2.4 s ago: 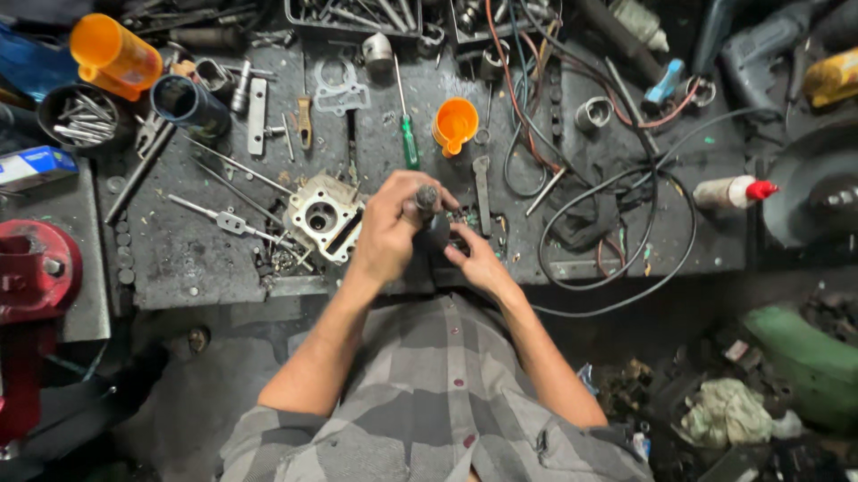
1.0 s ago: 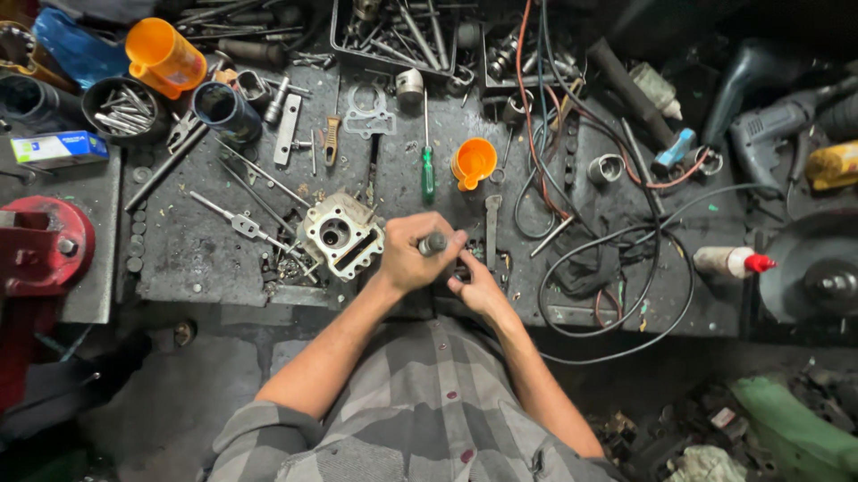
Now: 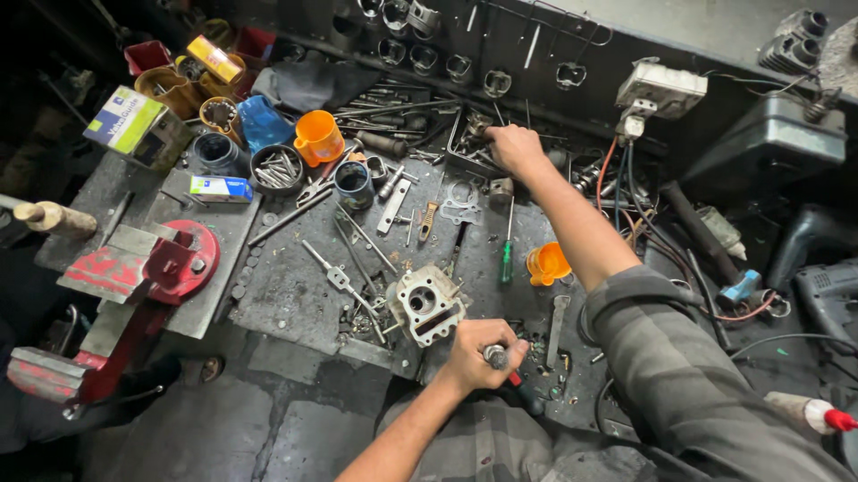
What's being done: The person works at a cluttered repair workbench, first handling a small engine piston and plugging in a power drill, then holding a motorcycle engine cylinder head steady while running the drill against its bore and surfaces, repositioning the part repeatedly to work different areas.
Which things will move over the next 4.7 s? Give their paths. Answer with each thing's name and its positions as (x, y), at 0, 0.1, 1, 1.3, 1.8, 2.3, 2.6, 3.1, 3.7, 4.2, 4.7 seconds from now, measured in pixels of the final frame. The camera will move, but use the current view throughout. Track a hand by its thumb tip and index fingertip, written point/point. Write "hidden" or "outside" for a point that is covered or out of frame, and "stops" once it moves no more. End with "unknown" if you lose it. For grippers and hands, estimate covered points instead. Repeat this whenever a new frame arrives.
dark green corded power drill: (507, 375) (504, 376) (502, 381) (504, 377) (511, 373) (517, 364) (503, 346) (511, 344) (517, 347) (509, 355) (501, 356)
metal drill chuck key: hidden hidden (496, 124) (508, 122) (562, 262) (524, 320) hidden hidden hidden hidden hidden
left hand: (523, 344)/(508, 353) (521, 346)/(505, 355) (511, 355)/(499, 364) (511, 353)/(498, 363) (518, 345)/(506, 352) (536, 331)/(522, 333) (531, 340)/(520, 341) (537, 341)/(527, 344) (545, 342)/(531, 347) (534, 357)/(525, 352) (529, 358)/(519, 350)
right hand: (491, 143)/(484, 136) (487, 140)/(482, 134) (485, 131)/(487, 114) (493, 123)/(497, 106) (544, 259)/(547, 252) (539, 334)/(519, 307) (494, 359)/(503, 320) (493, 359)/(500, 335) (497, 360)/(502, 351) (505, 357)/(496, 342) (515, 347)/(503, 332)

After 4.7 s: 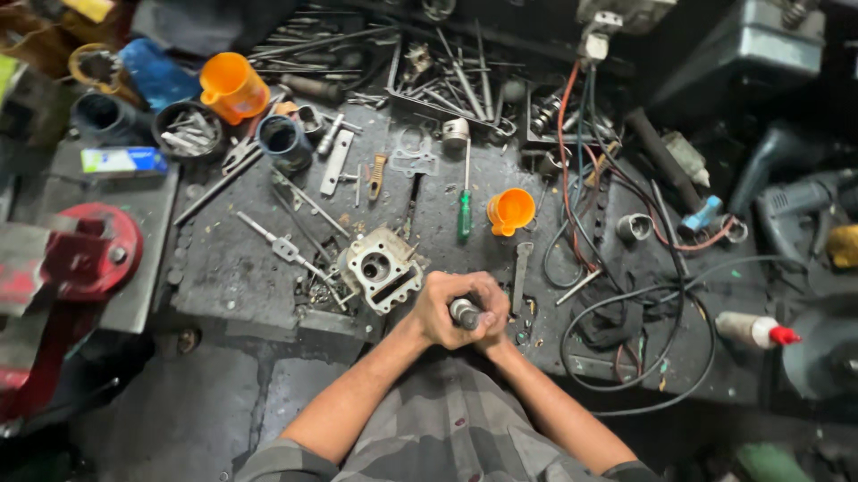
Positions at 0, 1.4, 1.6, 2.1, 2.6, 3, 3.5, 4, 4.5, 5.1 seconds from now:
dark green corded power drill: (463, 316) (478, 314) (484, 315) (475, 317) (471, 312) (478, 323) (469, 327) (474, 323) (471, 322) (481, 325)
metal drill chuck key: hidden (557, 207) (527, 269) (496, 287) (496, 291) (492, 296) (477, 299) (474, 304) (489, 316) (488, 316)
left hand: (491, 316)/(481, 308) (491, 298)/(476, 265) (473, 306)/(471, 274) (460, 307)/(473, 277) (436, 304)/(480, 280) (496, 312)/(470, 267) (489, 324)/(455, 263) (485, 334)/(477, 261) (468, 307)/(460, 278) (474, 302)/(471, 279)
right hand: (480, 298)/(468, 284) (564, 229)/(559, 206) (534, 262)/(526, 249) (495, 299)/(505, 273) (491, 306)/(504, 281) (576, 275)/(608, 242) (499, 241)/(483, 219) (485, 246)/(470, 242) (501, 250)/(506, 242) (529, 266)/(536, 253)

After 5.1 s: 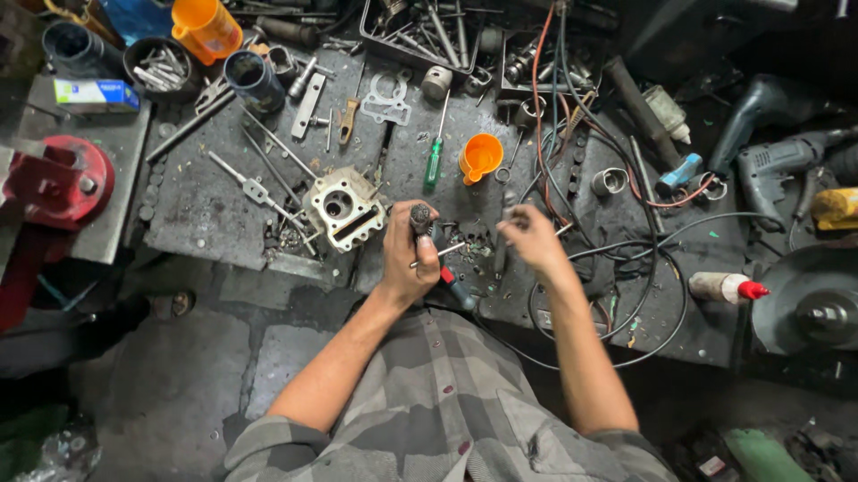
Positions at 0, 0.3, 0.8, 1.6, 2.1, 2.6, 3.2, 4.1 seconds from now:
dark green corded power drill: (434, 260) (440, 260) (441, 261) (429, 246) (441, 241) (438, 239) (441, 242) (439, 247)
flat steel spanner: (504, 234) (791, 332) (679, 297) (444, 299) (492, 237) (495, 247) (501, 248) (459, 292)
left hand: (427, 236)/(427, 214) (432, 228)/(432, 206) (434, 226)/(431, 208) (434, 221)/(430, 202) (456, 235)/(443, 190) (454, 248)/(438, 189) (446, 236)/(437, 186) (446, 224)/(440, 199)
right hand: (500, 219)/(509, 208) (759, 359)/(745, 301) (633, 290)/(607, 282) (445, 269)/(434, 270) (458, 236)/(458, 237) (461, 247)/(461, 241) (464, 243)/(468, 238) (462, 261)/(450, 270)

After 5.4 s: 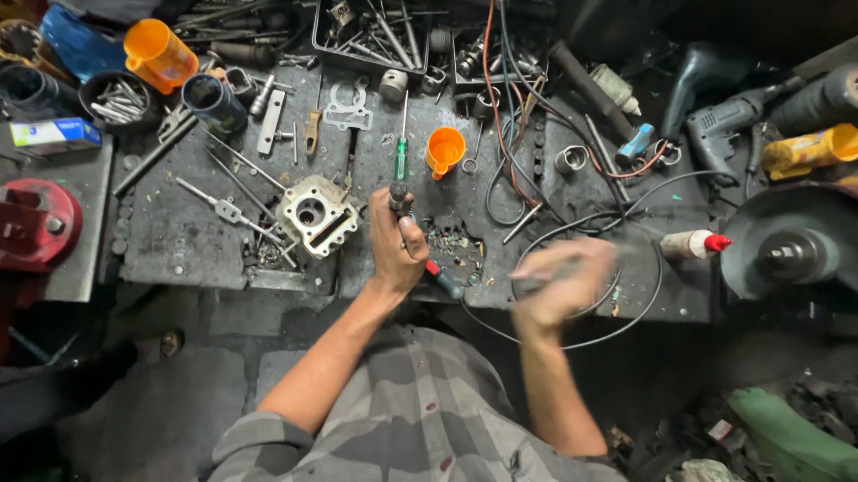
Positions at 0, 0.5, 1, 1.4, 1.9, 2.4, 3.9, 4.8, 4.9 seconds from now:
dark green corded power drill: (416, 248) (416, 251) (414, 243) (416, 243) (416, 237) (415, 242) (421, 236) (487, 249) (497, 254)
metal drill chuck key: (406, 241) (400, 244) (398, 244) (398, 234) (493, 190) (570, 66) hidden hidden hidden
flat steel spanner: (576, 268) (516, 258) (465, 246) (473, 169) stops
left hand: (408, 215)/(403, 198) (403, 218)/(399, 202) (401, 221)/(395, 202) (402, 218)/(397, 198) (433, 220)/(404, 187) (414, 207)/(399, 187) (367, 178)/(391, 186) (332, 277)/(320, 190) (320, 279)/(314, 190)
right hand: (604, 256)/(571, 251) (518, 256)/(497, 269) (460, 249)/(455, 258) (469, 201)/(478, 173) (500, 191)/(490, 186) (570, 75)/(573, 53) (435, 297)/(438, 275) (496, 312)/(476, 301) (506, 318)/(488, 305)

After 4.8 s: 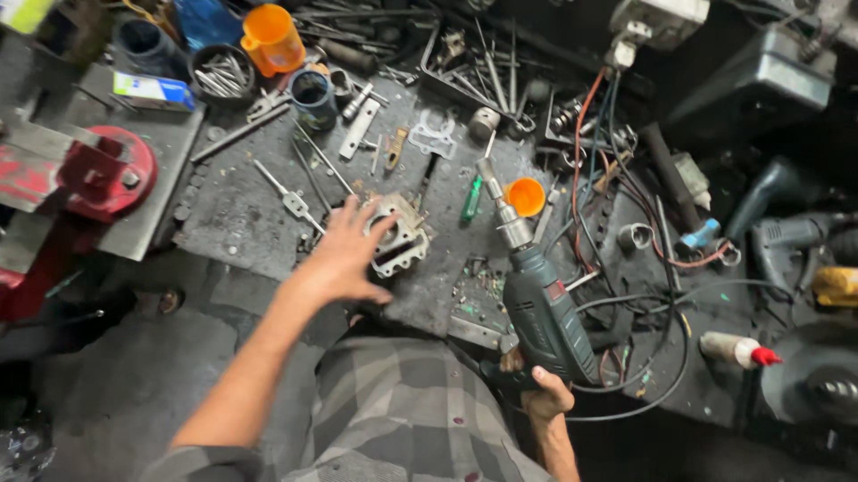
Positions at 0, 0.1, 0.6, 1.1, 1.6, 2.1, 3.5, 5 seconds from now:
dark green corded power drill: (543, 308) (550, 314) (558, 360) (535, 373) (531, 350) (526, 303) (536, 457) (550, 349)
silver engine cylinder head: (394, 236) (394, 236) (421, 252) (419, 251) (431, 251) (442, 257) (450, 273) (429, 272)
left hand: (385, 297)/(397, 211) (371, 295)/(391, 208) (426, 296)/(387, 224) (394, 288)/(400, 208) (396, 285)/(429, 210) (405, 287)/(443, 217) (476, 253)/(493, 237) (408, 311)/(430, 226)
right hand: (540, 374)/(519, 356) (547, 382)/(528, 362) (559, 429)/(539, 409) (544, 447)/(561, 391) (566, 431)/(559, 335) (576, 372)/(579, 283) outside (570, 417)/(576, 382)

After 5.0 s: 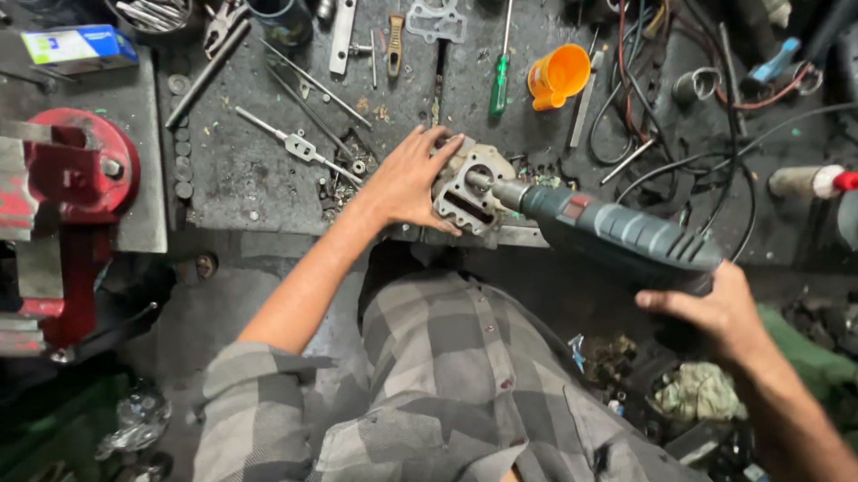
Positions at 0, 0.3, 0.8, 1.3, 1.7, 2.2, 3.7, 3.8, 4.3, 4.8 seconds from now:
dark green corded power drill: (617, 237) (638, 155) (492, 90) (525, 284) (582, 280) (631, 276) (604, 289) (604, 285) (610, 212) (575, 264)
silver engine cylinder head: (472, 187) (475, 187) (484, 184) (485, 169) stops
left hand: (455, 232)/(459, 132) (483, 231)/(449, 149) (496, 226)/(451, 150) (447, 189)/(449, 145) (490, 216)/(450, 146) (467, 216)/(440, 133) (489, 200)/(433, 141) (478, 210)/(436, 143) (474, 224)/(441, 140) (476, 221)/(437, 143)
right hand: (650, 301)/(649, 264) (683, 185)/(681, 165) (542, 136)/(552, 92) (563, 330)/(526, 236) (593, 343)/(620, 265) (651, 338)/(644, 307) (615, 354)/(611, 329) (617, 349)/(611, 320) (643, 264)/(639, 211) (588, 332)/(607, 233)

